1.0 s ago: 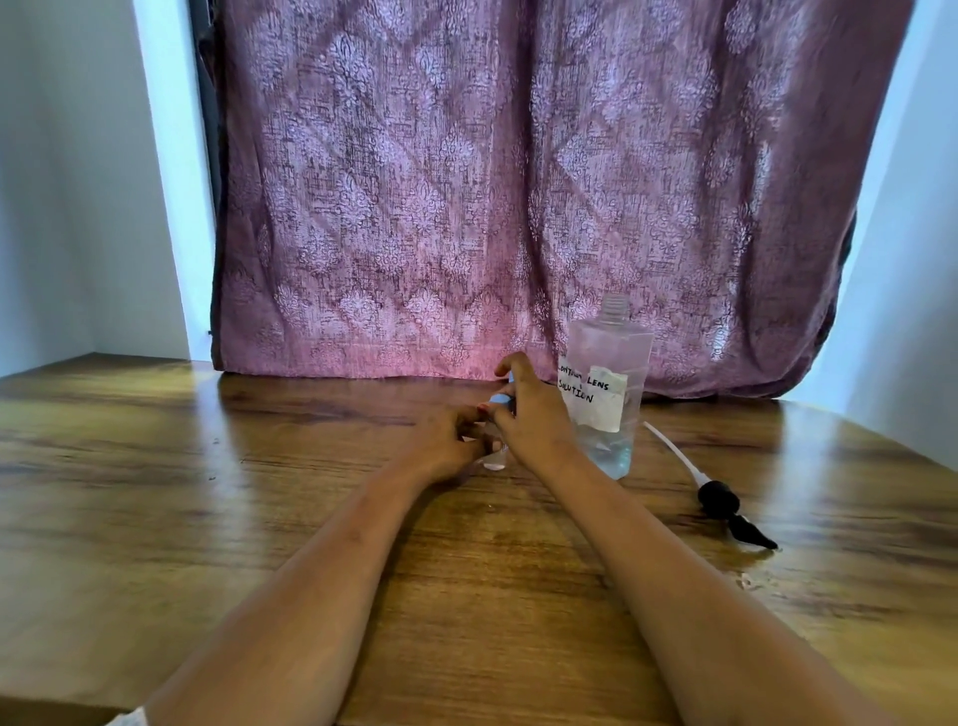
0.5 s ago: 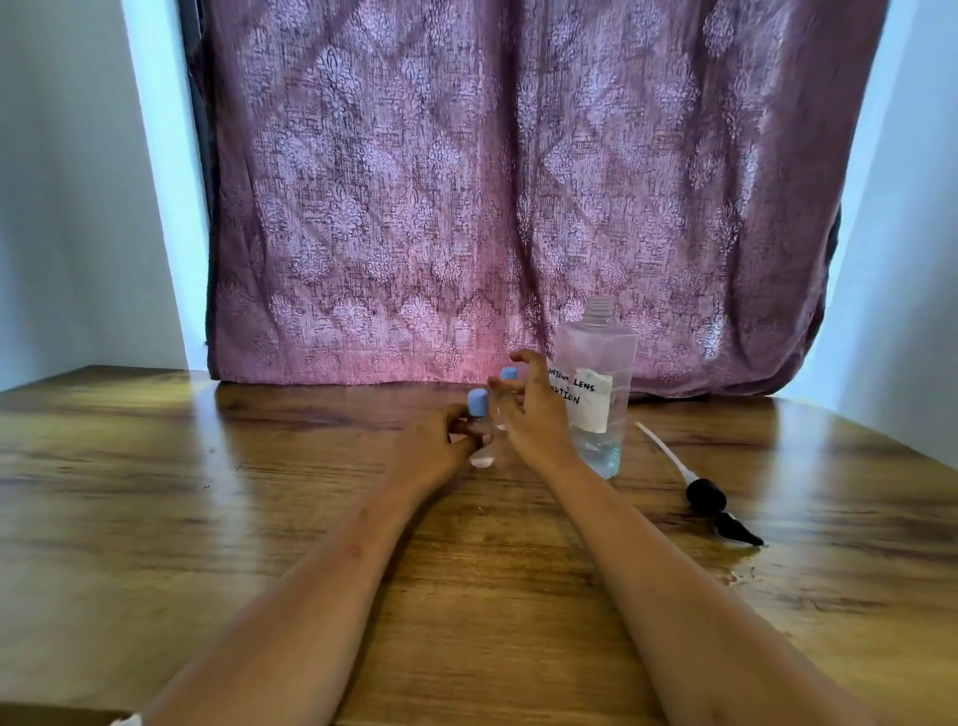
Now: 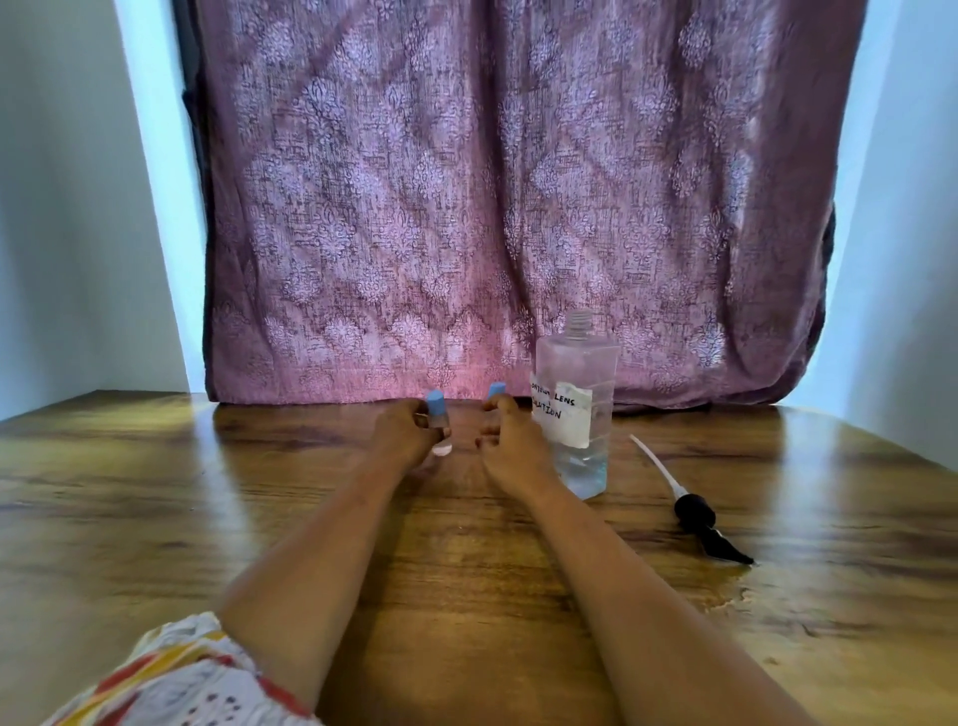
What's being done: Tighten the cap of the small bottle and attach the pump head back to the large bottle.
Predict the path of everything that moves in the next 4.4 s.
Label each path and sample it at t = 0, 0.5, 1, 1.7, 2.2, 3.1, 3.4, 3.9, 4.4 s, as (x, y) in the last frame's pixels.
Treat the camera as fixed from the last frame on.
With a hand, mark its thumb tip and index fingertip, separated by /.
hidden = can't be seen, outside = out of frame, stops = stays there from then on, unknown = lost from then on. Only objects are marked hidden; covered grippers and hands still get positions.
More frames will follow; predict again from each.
black pump head with white tube: (695, 513) (695, 513) (687, 482) (676, 437) (694, 249) (704, 114) (715, 74) (586, 242) (568, 307)
left hand: (449, 432)/(433, 414) (457, 430)/(434, 401) (483, 423)/(480, 400) (622, 436)/(538, 372) (604, 431)/(531, 370) stops
right hand: (485, 437)/(483, 406) (477, 435)/(471, 406) (631, 352)/(627, 348) (682, 414)/(651, 411) (664, 273)/(664, 259) (678, 133)/(674, 164) (685, 97)/(681, 122) (570, 259)/(587, 271) (558, 312)/(572, 279)

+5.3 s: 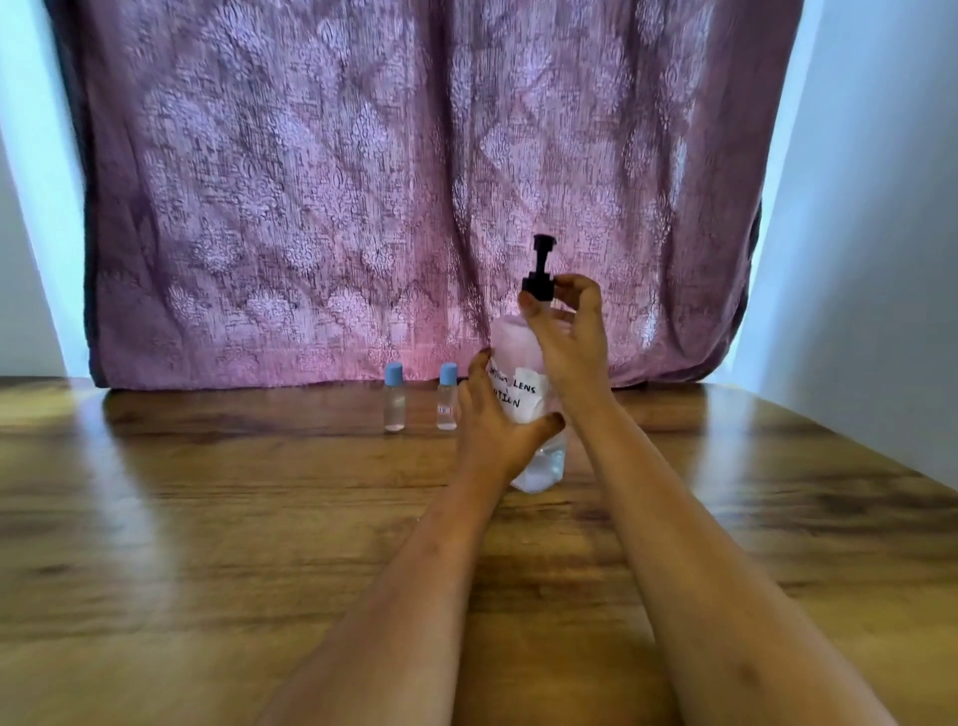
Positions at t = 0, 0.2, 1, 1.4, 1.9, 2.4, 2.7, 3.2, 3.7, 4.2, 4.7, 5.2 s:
black pump head with white tube: (539, 284) (544, 285) (556, 287) (555, 288) (557, 288) (559, 291) (558, 291) (564, 291) (563, 292) (553, 292) stops
large clear bottle with handwritten label: (531, 400) (536, 400) (543, 404) (543, 405) (545, 405) (546, 404) (546, 405) (550, 404) (551, 404) (544, 404) (548, 405) (547, 392)
left hand: (567, 413)/(489, 346) (574, 419)/(494, 348) (582, 425)/(501, 350) (577, 424)/(499, 349) (583, 423)/(501, 349) (581, 425)/(502, 348) (581, 427)/(503, 347) (583, 425)/(503, 348) (586, 427)/(507, 345) (580, 422)/(501, 347) (574, 422)/(502, 346) (597, 428)/(494, 347)
right hand: (522, 295)/(550, 274) (546, 288)/(547, 275) (529, 291)/(572, 278) (534, 292)/(571, 267) (534, 287)/(568, 268) (531, 287)/(573, 262) (545, 289)/(584, 274) (545, 293)/(590, 276) (559, 290)/(588, 278) (534, 298)/(539, 279) (539, 290)/(552, 285) (525, 348)/(563, 308)

